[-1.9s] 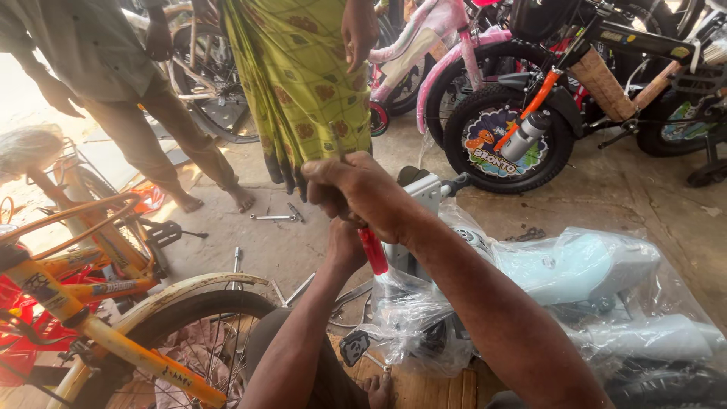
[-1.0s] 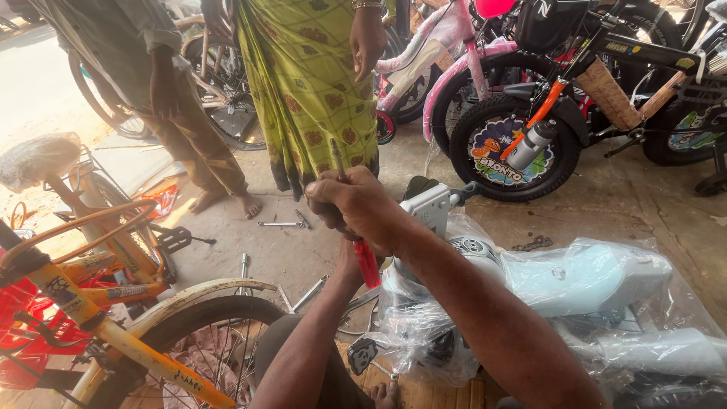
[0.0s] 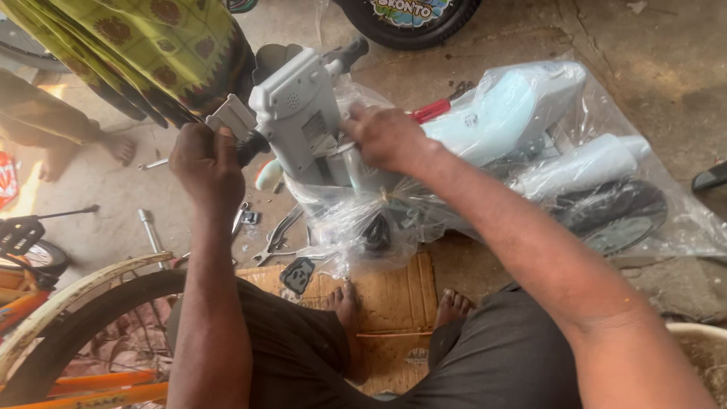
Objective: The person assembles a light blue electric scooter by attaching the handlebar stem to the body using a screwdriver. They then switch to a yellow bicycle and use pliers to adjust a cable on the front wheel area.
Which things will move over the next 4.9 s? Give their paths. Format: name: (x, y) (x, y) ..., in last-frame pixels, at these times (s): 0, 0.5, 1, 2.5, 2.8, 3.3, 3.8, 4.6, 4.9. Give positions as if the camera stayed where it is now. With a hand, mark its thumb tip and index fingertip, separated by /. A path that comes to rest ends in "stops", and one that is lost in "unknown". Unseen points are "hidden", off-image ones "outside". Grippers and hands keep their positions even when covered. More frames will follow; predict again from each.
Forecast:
red-handled screwdriver: (411, 118) (370, 116) (369, 118) (401, 115) (409, 122) (295, 197) outside (309, 158) (368, 152)
light blue toy scooter in plastic wrap: (454, 159) (447, 145) (449, 147) (449, 144) (447, 146) (407, 164) (340, 255) (357, 198) (358, 195)
small grey plastic battery cover: (232, 118) (234, 118) (236, 117) (221, 97) (223, 94) hidden hidden (249, 110) (252, 106)
left hand: (223, 130)/(218, 145) (228, 128)/(220, 146) (227, 129)/(222, 143) (207, 93)/(210, 101) (215, 89)/(220, 95) (235, 112)/(236, 117) (266, 121)/(263, 124) (252, 107)/(244, 108) (255, 104)/(252, 109)
right hand: (358, 138)/(345, 133) (341, 156)/(330, 147) (333, 153)/(326, 152) (364, 121)/(365, 123) (359, 117)/(363, 116) (270, 113)/(262, 103) unknown

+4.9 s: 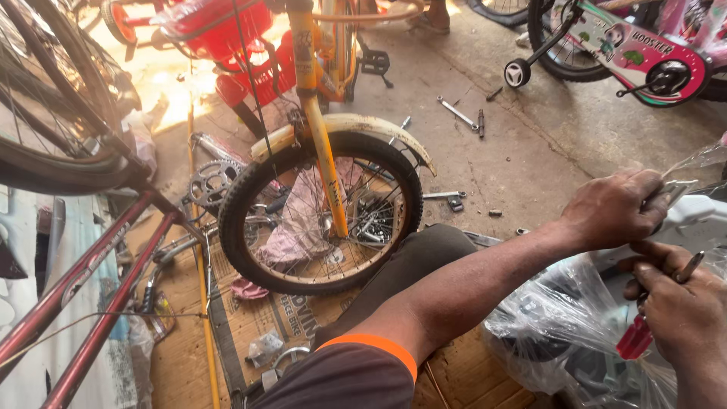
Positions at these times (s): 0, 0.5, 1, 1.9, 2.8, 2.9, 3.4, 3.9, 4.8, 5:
red-handled screwdriver: (657, 309) (724, 364) outside outside (525, 392) stops
light blue toy scooter in plastic wrap: (636, 329) outside outside outside outside outside outside outside outside outside
small grey plastic battery cover: (670, 190) (661, 177) (658, 171) (644, 184) (635, 170) (634, 170) (637, 170) (644, 173) (650, 173) (652, 171)
left hand: (679, 193)/(661, 189) (652, 180)/(630, 181) (650, 166)/(634, 171) (649, 168)/(649, 174) (609, 169)/(599, 177) (609, 169)/(598, 177) (608, 169)/(598, 177) (622, 171)/(608, 179) (632, 172)/(612, 180) (631, 168)/(613, 176)
right hand: (644, 266)/(633, 249) (702, 322)/(692, 309) (720, 345)/(717, 330) (663, 359)/(650, 348) (608, 278)/(618, 260) (603, 272)/(608, 260) (605, 265)/(606, 259) (610, 268)/(610, 261) (619, 268)/(616, 257) (644, 287)/(644, 289)

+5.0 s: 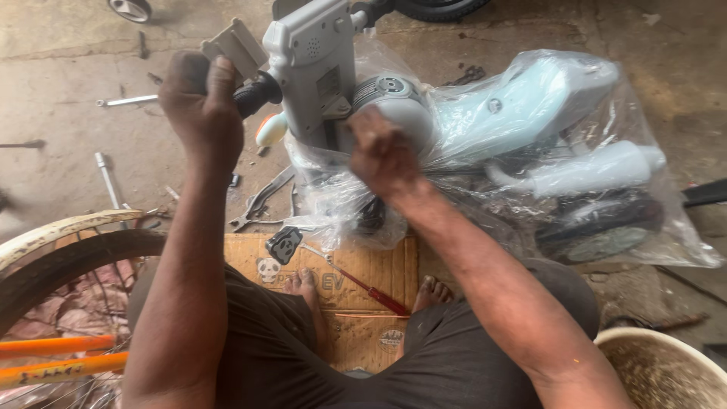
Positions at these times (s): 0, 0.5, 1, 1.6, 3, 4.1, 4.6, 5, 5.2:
light blue toy scooter in plastic wrap: (449, 142) (436, 143) (473, 137) (497, 176) stops
small grey plastic battery cover: (235, 48) (271, 78) (413, 123) (482, 167) (391, 53) (424, 81) (477, 124) (436, 74) (429, 64)
left hand: (220, 62)/(219, 83) (250, 86)/(259, 90) (396, 122)/(392, 132) (456, 164)/(455, 179) (364, 78)/(411, 49) (391, 101)/(393, 101) (448, 139)/(457, 91) (416, 96)/(431, 56) (414, 87)/(428, 45)
right hand: (353, 130)/(357, 129) (421, 147)/(431, 146) (459, 116)/(472, 106) (509, 126)/(510, 114) (384, 128)/(397, 112) (472, 99)/(470, 92) (515, 84)/(516, 69) (497, 77)/(493, 56) (479, 80)/(471, 61)

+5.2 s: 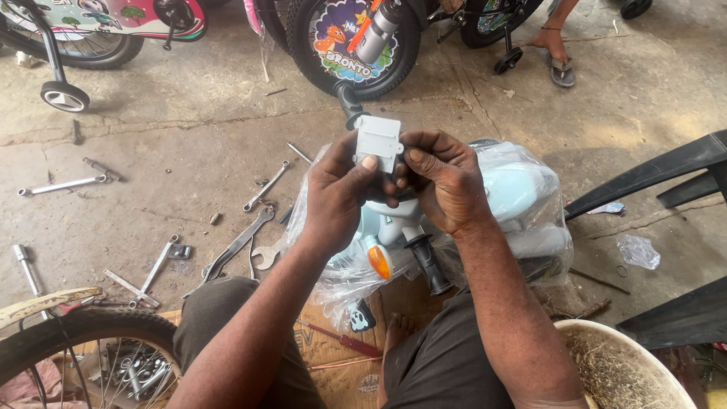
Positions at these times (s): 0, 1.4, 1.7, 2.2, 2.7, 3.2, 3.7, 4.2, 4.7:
small grey plastic battery cover: (378, 143) (370, 140) (373, 143) (370, 152) (374, 158) (381, 157) (387, 160) (382, 158) (385, 168)
left hand: (372, 160)/(375, 130) (361, 161)/(353, 125) (365, 163)/(359, 131) (362, 173)/(361, 138) (367, 180)/(370, 142) (371, 176)/(373, 143) (376, 178)/(378, 149) (371, 178)/(375, 152) (374, 189)/(372, 165)
right hand: (415, 151)/(407, 140) (399, 152)/(400, 115) (403, 151)/(401, 135) (399, 149)/(390, 130) (404, 153)/(397, 124) (413, 150)/(405, 120) (413, 149)/(414, 126) (406, 153)/(403, 133) (433, 186)/(420, 163)

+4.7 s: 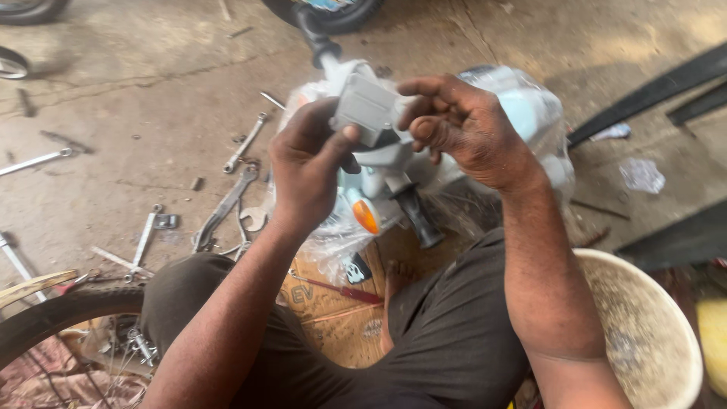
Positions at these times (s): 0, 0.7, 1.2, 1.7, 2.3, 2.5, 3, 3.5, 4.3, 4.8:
light blue toy scooter in plastic wrap: (426, 159) (428, 155) (428, 150) (421, 127) (399, 134) (394, 134) (384, 120) stops
small grey plastic battery cover: (365, 108) (482, 140) (464, 133) (406, 104) (364, 122) (365, 120) (373, 175) (376, 191) (379, 183) (365, 182)
left hand: (355, 134)/(350, 105) (434, 242)/(440, 205) (419, 239)/(415, 219) (348, 166)/(351, 153) (305, 160)/(310, 147) (298, 132)/(302, 130) (272, 97)/(278, 98) (269, 98)/(268, 89) stops
right hand: (419, 124)/(404, 98) (489, 135)/(496, 136) (467, 127)/(468, 132) (410, 99)/(406, 100) (366, 121)/(367, 115) (367, 122)/(369, 117) (375, 177)/(375, 166) (386, 189)/(388, 189) (391, 177)/(394, 179) (374, 185)/(372, 181)

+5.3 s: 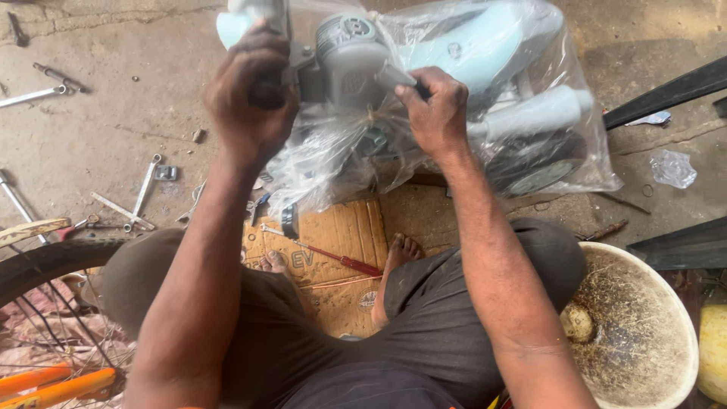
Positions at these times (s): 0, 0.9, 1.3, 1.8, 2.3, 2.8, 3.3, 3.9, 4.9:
light blue toy scooter in plastic wrap: (415, 91) (417, 114) (414, 113) (418, 114) (427, 115) (436, 103) (455, 95) (429, 98) (425, 105)
small grey plastic battery cover: (394, 77) (428, 26) (431, 22) (407, 32) (415, 32) (447, 18) outside (444, 24) (398, 53)
left hand: (286, 70)/(288, 63) (419, 211)/(445, 175) (398, 196)/(414, 160) (271, 136)/(268, 139) (284, 142)/(284, 146) (292, 127)/(295, 128) (310, 87)/(312, 76) (300, 123)/(286, 100) (316, 161)/(297, 163)
right hand: (401, 87)/(404, 84) (430, 41)/(424, 42) (430, 32)/(419, 34) (405, 42)/(395, 44) (411, 49)/(398, 47) (443, 35)/(427, 41) (480, 10)/(457, 4) (450, 38)/(439, 39) (386, 71)/(388, 69)

